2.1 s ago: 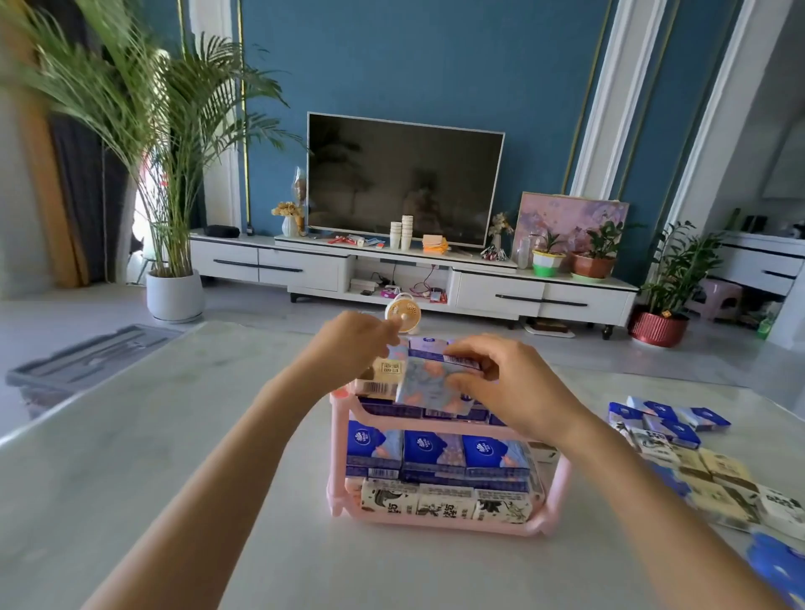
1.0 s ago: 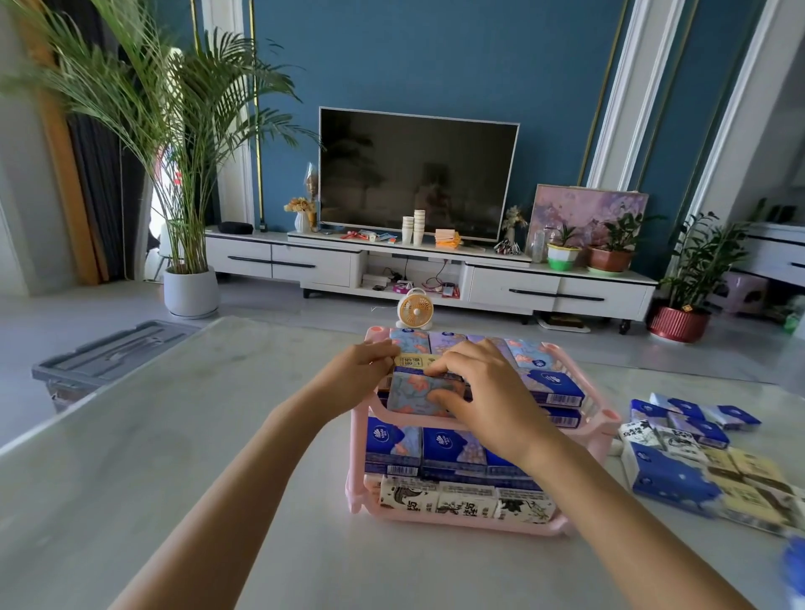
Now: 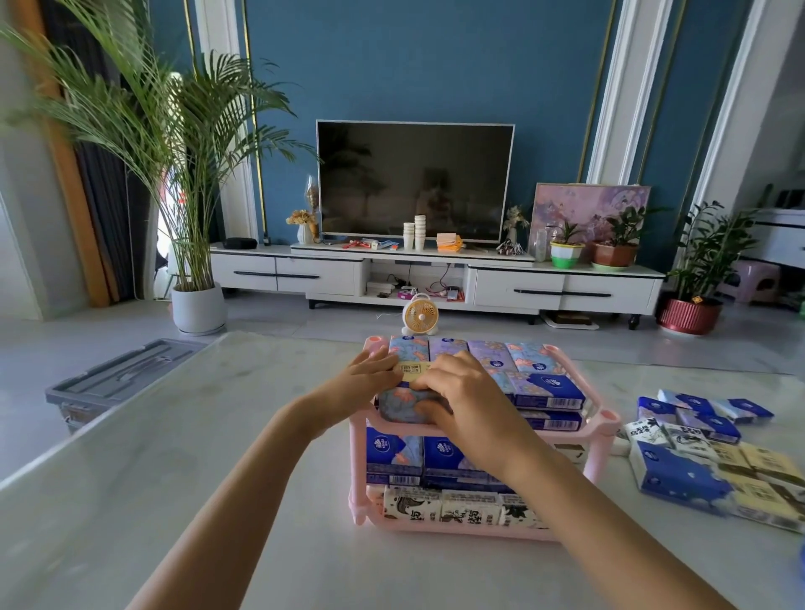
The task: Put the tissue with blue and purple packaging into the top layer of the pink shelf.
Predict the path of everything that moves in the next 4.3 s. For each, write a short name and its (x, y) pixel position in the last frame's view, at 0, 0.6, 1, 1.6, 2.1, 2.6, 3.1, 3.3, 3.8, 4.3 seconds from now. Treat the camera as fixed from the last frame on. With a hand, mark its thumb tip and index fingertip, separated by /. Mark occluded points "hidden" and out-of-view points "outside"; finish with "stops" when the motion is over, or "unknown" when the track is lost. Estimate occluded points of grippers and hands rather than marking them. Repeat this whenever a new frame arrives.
blue and purple tissue pack: (411, 404) (414, 403) (410, 402) (395, 399) stops
gold tissue pack: (761, 501) (761, 501) (761, 501) (761, 501) (761, 501) (761, 501) (760, 500) (770, 504) (683, 327) (507, 400)
left hand: (402, 371)/(403, 348) (398, 348)/(405, 365) (400, 352)/(400, 351) (394, 336)/(386, 324) (598, 315)/(600, 297) (713, 537)/(718, 497) (712, 568)/(720, 565) (714, 568)/(720, 582) (595, 421)/(624, 390) (440, 443)/(427, 387)
right hand: (412, 394)/(406, 380) (425, 393)/(424, 378) (421, 385)/(422, 379) (447, 359)/(437, 339) (721, 368)/(707, 375) outside (747, 500)/(753, 477) (749, 513)/(755, 476) (687, 319)/(672, 288) (502, 393)/(490, 371)

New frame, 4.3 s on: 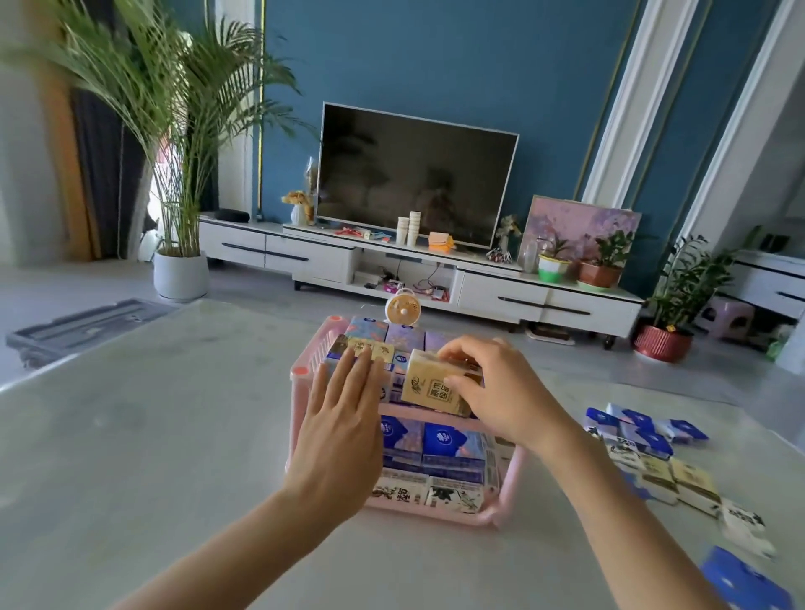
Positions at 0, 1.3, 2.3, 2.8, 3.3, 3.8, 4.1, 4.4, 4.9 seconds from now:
gold tissue pack: (658, 478) (658, 478) (658, 478) (658, 478) (648, 466) (673, 431) (554, 349) (536, 343) (557, 347)
left hand: (372, 418)/(370, 364) (374, 423)/(368, 367) (420, 402)/(418, 353) (572, 582)/(596, 554) (561, 554)/(579, 520) (581, 570)/(623, 560) (502, 400)/(522, 398) (478, 380)/(501, 352) (500, 404)/(516, 338)
right hand: (437, 377)/(430, 356) (431, 373)/(430, 359) (554, 325)/(543, 309) (678, 470)/(663, 463) (640, 478)/(642, 440) (630, 445)/(665, 400) (545, 333)/(550, 323) (534, 329)/(539, 323) (557, 332)/(559, 326)

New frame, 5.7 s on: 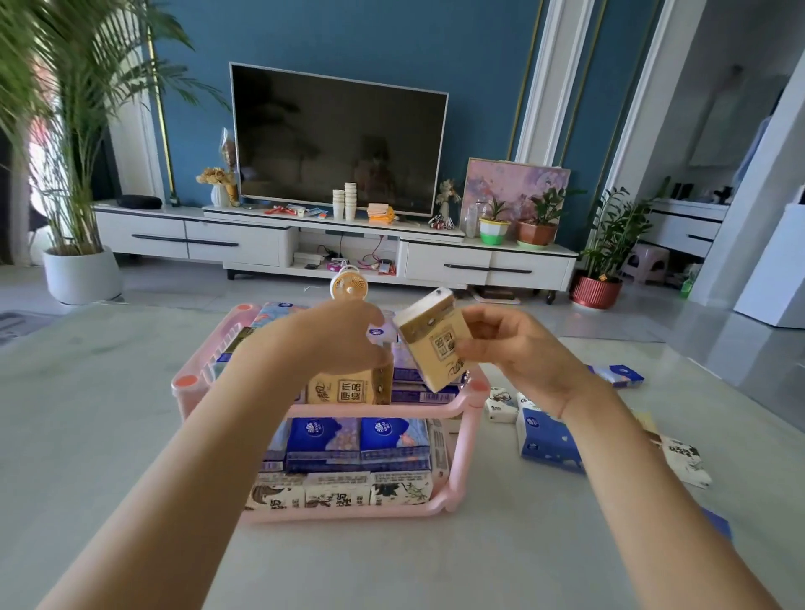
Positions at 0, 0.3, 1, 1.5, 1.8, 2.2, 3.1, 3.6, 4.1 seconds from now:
gold tissue pack: (435, 340) (429, 360) (477, 318) (520, 482) stops
white illustrated tissue pack: (501, 405) (501, 405) (501, 405) (501, 405) (506, 379) (513, 341) (430, 366) (417, 380) (422, 378)
left hand: (390, 351)/(392, 318) (391, 349)/(395, 345) (392, 354)/(404, 353) (414, 328)/(420, 324) (386, 324)/(400, 322) (386, 325)/(399, 325) (371, 333)/(372, 351) stops
right hand: (449, 349)/(437, 324) (442, 365)/(434, 335) (493, 325)/(486, 290) (521, 390)/(511, 392) (484, 394)/(493, 382) (496, 332)/(507, 320) (423, 362)/(406, 340) (412, 369)/(395, 350) (415, 367)/(398, 352)

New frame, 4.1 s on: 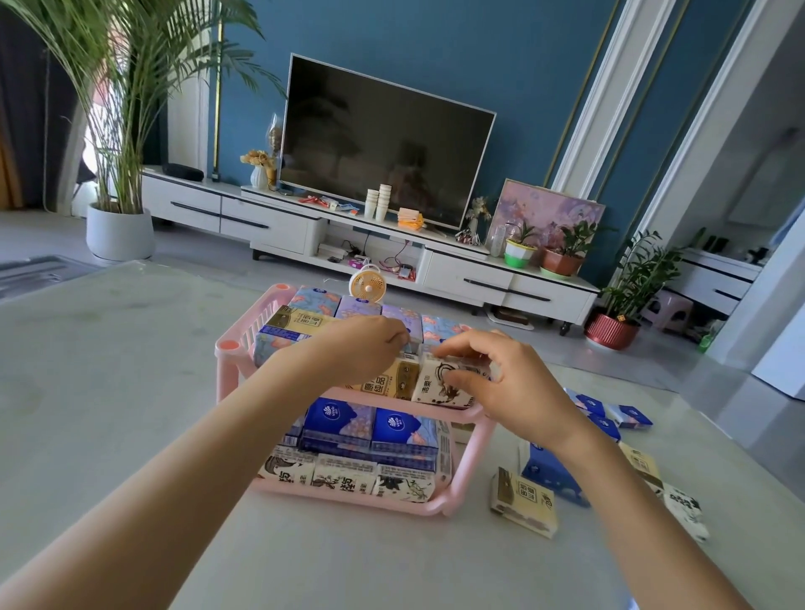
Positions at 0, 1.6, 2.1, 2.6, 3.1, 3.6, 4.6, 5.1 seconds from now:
gold tissue pack: (525, 502) (525, 502) (525, 502) (525, 502) (525, 502) (525, 502) (325, 265) (308, 283)
left hand: (397, 331)/(396, 347) (395, 310)/(401, 319) (329, 302)/(330, 306) (297, 254)/(294, 278) (310, 274)/(297, 300) (439, 251)/(445, 259) (266, 285)/(287, 278) (276, 272)/(292, 280)
right hand: (441, 369)/(429, 352) (463, 353)/(451, 336) (444, 353)/(451, 337) (449, 288)/(443, 320) (439, 300)/(444, 324) (535, 447)/(532, 437) (320, 262)/(340, 259) (321, 243)/(332, 280)

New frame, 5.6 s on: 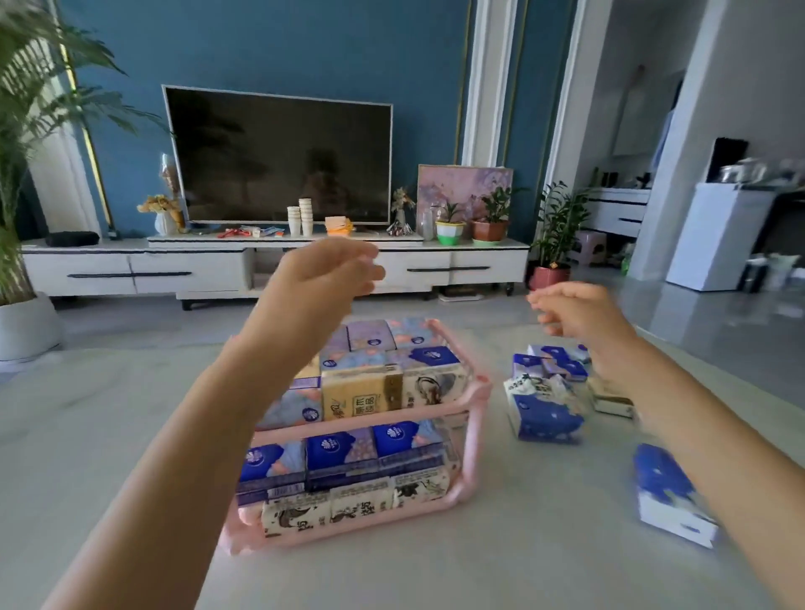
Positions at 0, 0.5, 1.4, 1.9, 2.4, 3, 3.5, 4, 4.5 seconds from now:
gold tissue pack: hidden hidden (282, 329) (282, 329) (281, 327) (293, 326) (294, 318) (287, 329) (287, 329)
white illustrated tissue pack: (661, 417) (661, 417) (553, 278) (302, 342) (351, 310) (435, 338) (460, 321) (454, 320) (442, 317)
left hand: (368, 245)/(388, 237) (717, 505)/(661, 435) (514, 256)/(512, 241) (207, 309)/(229, 303) (242, 324)/(253, 304) (272, 305)/(284, 286) (291, 307)/(301, 286) (276, 319)/(269, 309) (281, 322)/(269, 304)
right hand: (532, 300)/(525, 305) (666, 423)/(677, 407) (541, 296)/(545, 269) (303, 350)/(303, 330) (350, 309)/(361, 296) (446, 350)/(437, 325) (463, 319)/(470, 320) (475, 307)/(466, 315) (439, 314)/(438, 305)

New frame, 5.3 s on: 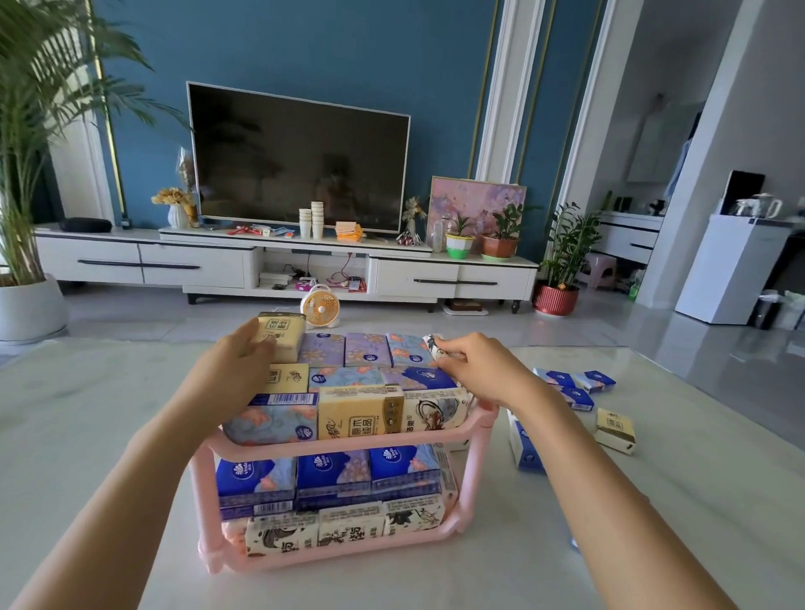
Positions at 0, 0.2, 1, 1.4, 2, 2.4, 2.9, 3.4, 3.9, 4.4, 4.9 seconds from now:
white illustrated tissue pack: hidden hidden (571, 420) (570, 416) (483, 372) (464, 359) (459, 354) (457, 366) (470, 373) (491, 332) (481, 347)
left hand: (275, 334)/(264, 311) (274, 335)/(262, 313) (505, 359)/(501, 337) (422, 338)/(440, 325) (433, 360)/(451, 365) (435, 362)/(454, 363) (430, 374)/(460, 379) (431, 379)/(460, 377) (431, 374)/(458, 372) (435, 345)/(454, 323) (451, 362)/(463, 377)
right hand: (432, 356)/(427, 350) (435, 351)/(431, 357) (571, 414)/(562, 422) (573, 421)/(582, 416) (480, 354)/(472, 332) (469, 356)/(476, 366) (460, 350)/(458, 344) (459, 373)/(438, 330) (463, 376)/(437, 359) (515, 311)/(495, 298) (504, 341)/(489, 327)

